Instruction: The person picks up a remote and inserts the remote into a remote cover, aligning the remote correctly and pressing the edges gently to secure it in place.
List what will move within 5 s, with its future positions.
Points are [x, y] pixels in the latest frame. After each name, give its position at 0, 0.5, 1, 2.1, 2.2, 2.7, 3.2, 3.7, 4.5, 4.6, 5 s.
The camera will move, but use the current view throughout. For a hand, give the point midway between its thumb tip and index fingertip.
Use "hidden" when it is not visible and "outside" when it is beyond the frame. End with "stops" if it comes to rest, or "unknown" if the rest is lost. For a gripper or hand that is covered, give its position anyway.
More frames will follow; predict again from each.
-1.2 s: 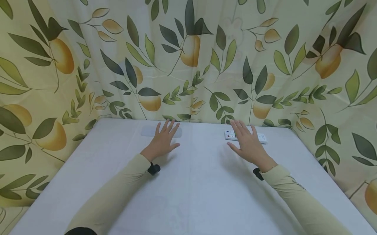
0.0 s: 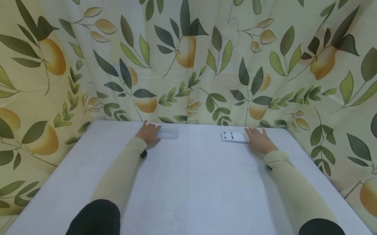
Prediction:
white remote control: [242, 137] [242, 138] [243, 137] [233, 140] [227, 142] [213, 152] [209, 155] [209, 159] stops
translucent remote cover: [158, 134] [159, 134] [161, 135] [180, 149] [182, 151] [182, 156] stops
left hand: [167, 133] [166, 133] [169, 133] [186, 146] [188, 149] [190, 153] [189, 155] [192, 154] stops
right hand: [254, 135] [252, 137] [255, 138] [248, 142] [242, 144] [228, 152] [224, 154] [223, 158] stops

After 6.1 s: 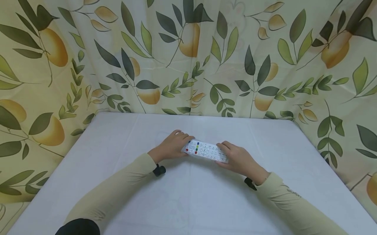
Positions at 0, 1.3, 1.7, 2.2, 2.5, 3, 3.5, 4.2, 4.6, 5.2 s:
white remote control: [209, 151] [209, 149] [209, 149] [206, 150] [210, 138] [208, 127] [208, 127] [208, 127] [207, 132] [205, 139]
translucent remote cover: [181, 144] [182, 142] [182, 141] [181, 143] [186, 125] [184, 107] [184, 109] [188, 111] [187, 121] [182, 130]
left hand: [198, 146] [203, 145] [203, 144] [203, 145] [203, 131] [201, 130] [203, 133] [205, 134] [198, 122] [203, 128]
right hand: [222, 154] [223, 153] [223, 152] [221, 152] [224, 143] [222, 135] [221, 135] [223, 134] [224, 137] [222, 142]

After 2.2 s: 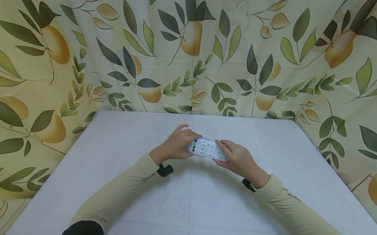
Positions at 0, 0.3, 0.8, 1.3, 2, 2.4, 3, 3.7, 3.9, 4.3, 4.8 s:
white remote control: [207, 149] [211, 137] [210, 126] [209, 127] [210, 127] [209, 132] [206, 138] [204, 143] [204, 142] [206, 140] [207, 139]
translucent remote cover: [183, 142] [187, 124] [185, 106] [186, 108] [189, 110] [188, 120] [184, 129] [181, 135] [182, 133] [188, 134] [190, 133]
left hand: [205, 144] [204, 130] [202, 129] [205, 132] [206, 133] [200, 121] [205, 127] [206, 132] [207, 131] [206, 137] [201, 132]
right hand: [222, 151] [225, 142] [223, 135] [222, 134] [224, 134] [226, 137] [223, 141] [219, 145] [219, 145] [224, 143] [226, 141]

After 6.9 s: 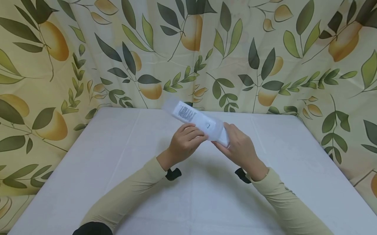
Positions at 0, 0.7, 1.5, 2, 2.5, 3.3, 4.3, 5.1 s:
white remote control: [203, 124] [206, 136] [200, 138] [207, 126] [204, 120] [203, 123] [198, 141] [201, 134]
translucent remote cover: [193, 117] [192, 129] [188, 135] [199, 122] [197, 113] [197, 119] [190, 139] [194, 130]
left hand: [213, 137] [212, 128] [214, 132] [203, 125] [202, 124] [205, 133] [211, 133] [204, 124]
right hand: [223, 134] [226, 140] [222, 142] [227, 135] [222, 133] [220, 134] [221, 144] [222, 138]

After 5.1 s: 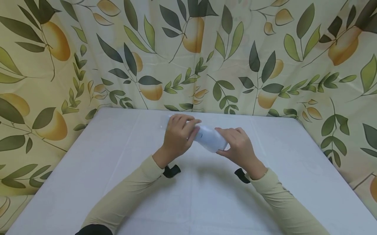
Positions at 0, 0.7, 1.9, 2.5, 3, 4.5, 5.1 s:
white remote control: [201, 135] [204, 114] [205, 118] [202, 130] [200, 134] [206, 116] [204, 117]
translucent remote cover: [194, 132] [201, 109] [203, 117] [198, 129] [197, 133] [203, 114] [201, 115]
left hand: [205, 126] [201, 121] [203, 121] [198, 121] [197, 119] [210, 129] [214, 136]
right hand: [222, 139] [217, 133] [226, 129] [225, 133] [220, 142] [223, 132] [221, 131]

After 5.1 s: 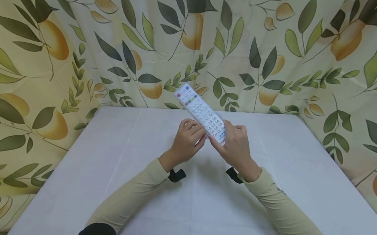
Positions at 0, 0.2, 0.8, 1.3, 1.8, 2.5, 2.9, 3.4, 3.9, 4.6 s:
white remote control: [204, 116] [203, 116] [200, 131] [198, 137] [190, 143] [189, 142] [204, 117] [203, 115] [201, 116] [201, 119]
translucent remote cover: [201, 113] [200, 113] [197, 130] [195, 136] [188, 142] [187, 141] [201, 115] [200, 113] [199, 114] [198, 118]
left hand: [213, 134] [212, 134] [204, 127] [209, 137] [211, 135] [212, 134] [209, 134] [217, 135] [218, 139] [202, 121]
right hand: [221, 129] [220, 129] [223, 137] [228, 143] [221, 149] [219, 146] [231, 132] [229, 132] stops

